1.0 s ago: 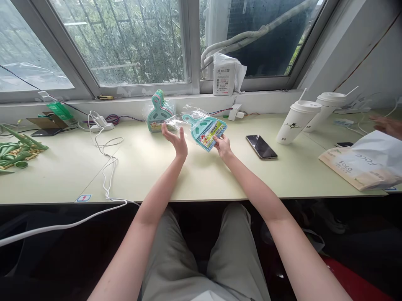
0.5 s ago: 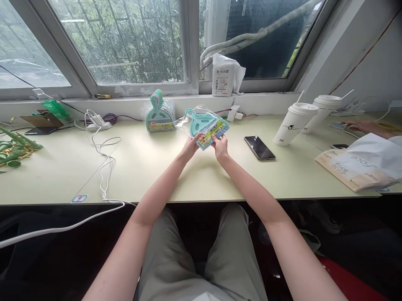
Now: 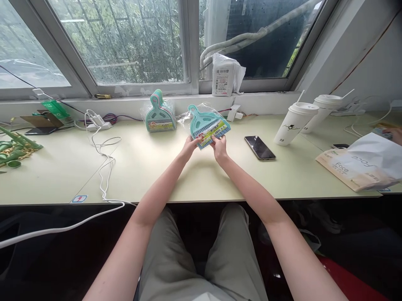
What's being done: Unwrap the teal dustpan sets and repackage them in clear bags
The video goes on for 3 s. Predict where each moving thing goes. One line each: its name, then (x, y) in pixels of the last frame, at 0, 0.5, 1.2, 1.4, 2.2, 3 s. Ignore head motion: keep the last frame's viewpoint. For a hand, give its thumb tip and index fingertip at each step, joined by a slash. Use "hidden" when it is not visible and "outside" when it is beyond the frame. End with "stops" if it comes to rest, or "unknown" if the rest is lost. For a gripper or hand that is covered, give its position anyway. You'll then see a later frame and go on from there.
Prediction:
teal dustpan set in clear bag: (209, 126) (214, 128) (211, 124) (212, 121) (204, 127) (201, 134)
left hand: (203, 137)/(202, 133) (209, 144)/(205, 136) (209, 150)/(211, 140) (204, 139)/(207, 134) (197, 137)/(195, 131) (195, 142)/(196, 140)
right hand: (212, 135)/(216, 132) (225, 129)/(226, 131) (214, 133)/(219, 129) (214, 132)/(219, 127) (211, 133)/(212, 137) (216, 134)/(215, 134)

